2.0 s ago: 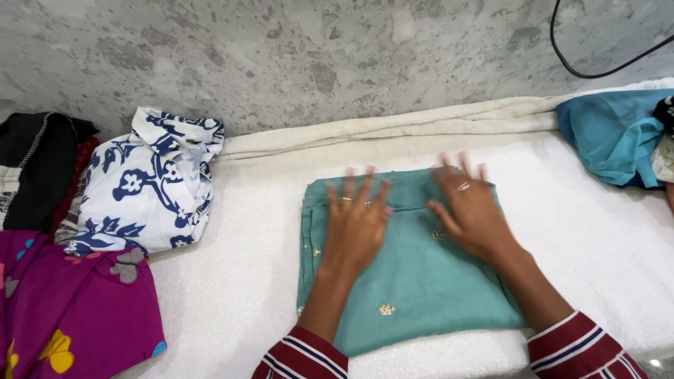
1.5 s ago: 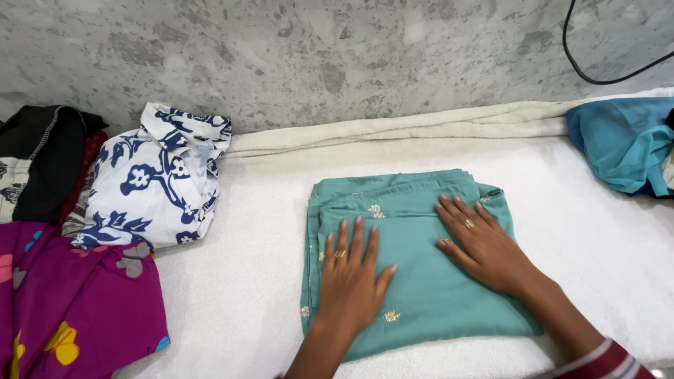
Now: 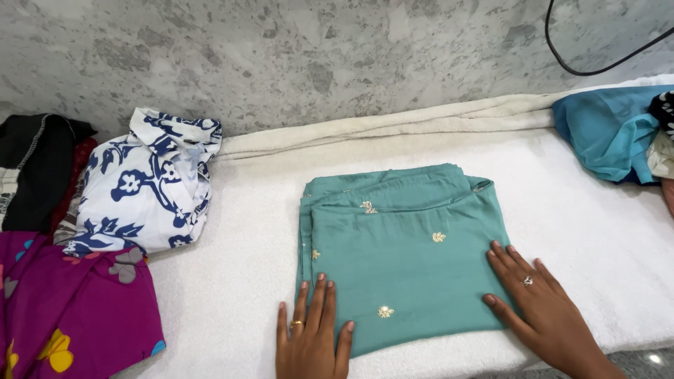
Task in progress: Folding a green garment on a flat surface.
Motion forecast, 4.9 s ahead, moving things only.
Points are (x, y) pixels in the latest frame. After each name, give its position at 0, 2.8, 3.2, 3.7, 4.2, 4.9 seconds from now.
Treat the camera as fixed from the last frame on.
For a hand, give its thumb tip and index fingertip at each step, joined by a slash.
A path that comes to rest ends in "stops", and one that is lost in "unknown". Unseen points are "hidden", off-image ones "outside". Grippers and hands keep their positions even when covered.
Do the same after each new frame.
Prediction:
green garment with gold motifs: (405, 258) (428, 260) (456, 263) (458, 275) (475, 310) (432, 266)
left hand: (349, 321)/(329, 284) (413, 218)/(397, 197) (402, 228)/(379, 198) (367, 272)/(309, 225) (356, 341)/(291, 253) (371, 264)/(277, 207)
right hand: (486, 299)/(485, 251) (507, 336)/(485, 314) (554, 301)/(564, 273) (582, 294)/(608, 272) (619, 302)/(654, 268) (513, 230)/(534, 188)

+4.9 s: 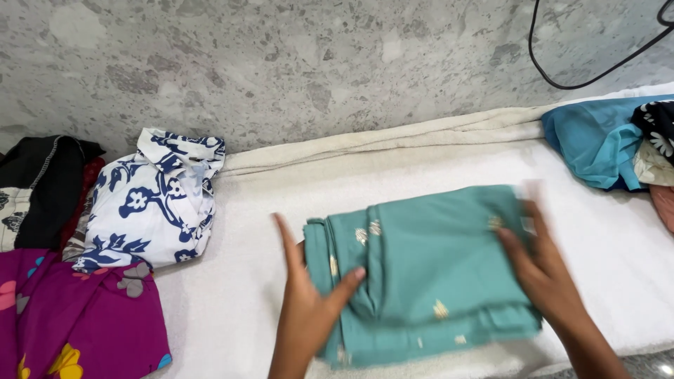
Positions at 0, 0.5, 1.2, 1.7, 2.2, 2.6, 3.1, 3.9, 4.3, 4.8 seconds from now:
left hand: (362, 272)/(272, 217) (367, 269)/(337, 236) (384, 264)/(368, 230) (384, 264)/(368, 233) (375, 286)/(362, 248) (369, 313)/(349, 276) (432, 242)/(419, 206) (388, 241)/(372, 222) stops
right hand: (502, 239)/(521, 198) (454, 246)/(456, 213) (395, 273)/(383, 238) (396, 274)/(384, 239) (414, 283)/(410, 240) (442, 303)/(443, 256) (406, 332)/(412, 279) (426, 224)/(421, 214) (461, 206)/(455, 200) (450, 207)/(454, 204)

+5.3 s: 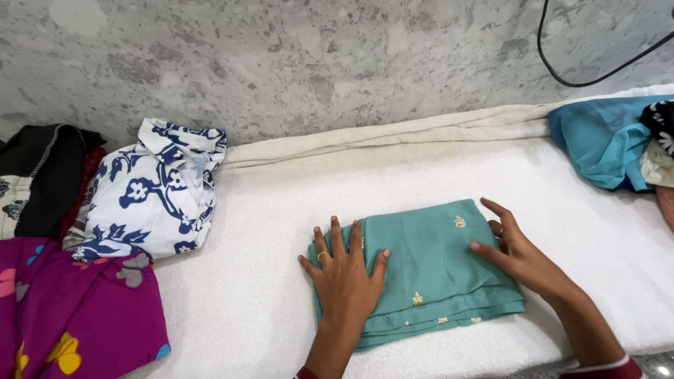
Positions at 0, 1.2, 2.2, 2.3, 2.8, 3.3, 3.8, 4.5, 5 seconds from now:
left hand: (384, 252)/(353, 225) (361, 269)/(342, 250) (412, 258)/(397, 232) (409, 260)/(389, 234) (409, 272)/(375, 241) (398, 285)/(375, 254) (380, 290)/(368, 259) (414, 247)/(407, 217) (403, 239)/(387, 208)
right hand: (470, 240)/(484, 205) (389, 297)/(383, 252) (402, 284)/(392, 254) (405, 280)/(393, 251) (401, 286)/(391, 250) (404, 292)/(393, 254) (423, 279)/(428, 236) (422, 263)/(420, 224) (412, 254)/(411, 219)

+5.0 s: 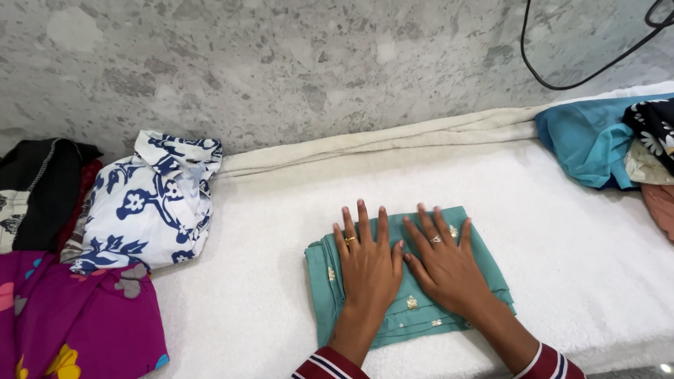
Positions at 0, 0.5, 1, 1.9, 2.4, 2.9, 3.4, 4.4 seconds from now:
green garment with gold motifs: (408, 278) (408, 278) (408, 278) (417, 282) (432, 259) (420, 251) (430, 232) (402, 229)
left hand: (399, 241)/(382, 211) (389, 248)/(370, 223) (368, 331)/(333, 289) (401, 249)/(377, 234) (390, 223)/(385, 209) (377, 222)/(382, 218) (391, 242)/(343, 171) (371, 210)/(337, 199)
right hand: (409, 255)/(406, 220) (408, 257)/(409, 220) (435, 307)/(435, 257) (454, 319)/(447, 312) (478, 248)/(469, 247) (478, 201)/(457, 210) (461, 235)/(497, 157) (423, 206)/(436, 172)

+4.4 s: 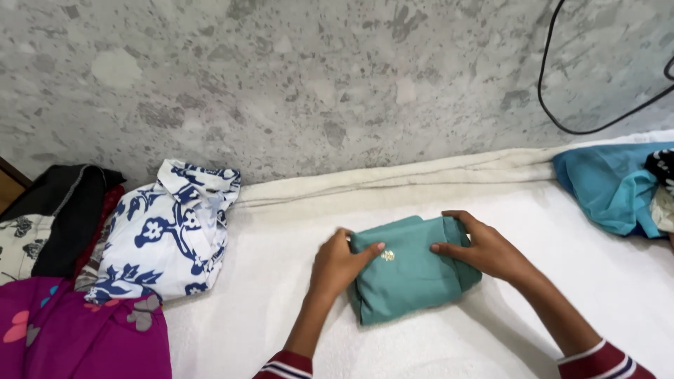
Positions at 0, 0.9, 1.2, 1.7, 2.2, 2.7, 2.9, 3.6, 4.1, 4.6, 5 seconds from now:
green garment with gold motifs: (413, 268) (402, 281) (403, 285) (403, 285) (403, 285) (404, 272) (392, 271) (403, 270) (397, 269) stops
left hand: (383, 248)/(350, 235) (370, 242)/(352, 253) (389, 250)/(372, 219) (392, 255)/(381, 244) (359, 239)/(362, 243) (350, 229)/(356, 232) (325, 219)/(356, 223) (381, 240)/(378, 240) (377, 243)/(377, 242) (372, 242)/(379, 242) (361, 230)/(361, 233)
right hand: (434, 246)/(447, 213) (417, 237)/(418, 242) (425, 233)/(417, 215) (395, 251)/(386, 239) (410, 245)/(401, 233) (394, 317)/(371, 276) (425, 277)/(419, 253) (411, 249)/(422, 219) (396, 272)/(407, 228) (379, 314)/(385, 244) (371, 342)/(366, 269)

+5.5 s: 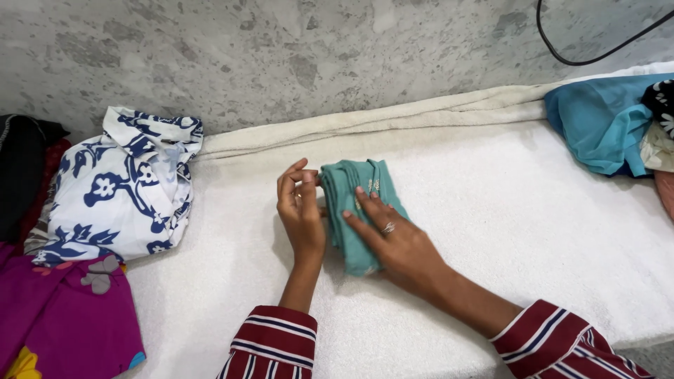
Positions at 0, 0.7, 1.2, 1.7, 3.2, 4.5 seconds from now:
green garment with gold motifs: (363, 216) (391, 211) (387, 220) (388, 219) (382, 223) (388, 218)
left hand: (306, 176)/(312, 172) (356, 192)/(339, 172) (352, 191)/(337, 194) (348, 187)/(336, 198) (375, 203)/(369, 186) (361, 205)/(341, 201)
right hand: (367, 262)/(349, 210) (412, 187)/(418, 186) (428, 175)/(427, 161) (370, 226)/(358, 197) (386, 204)/(383, 180) (414, 189)/(431, 185)

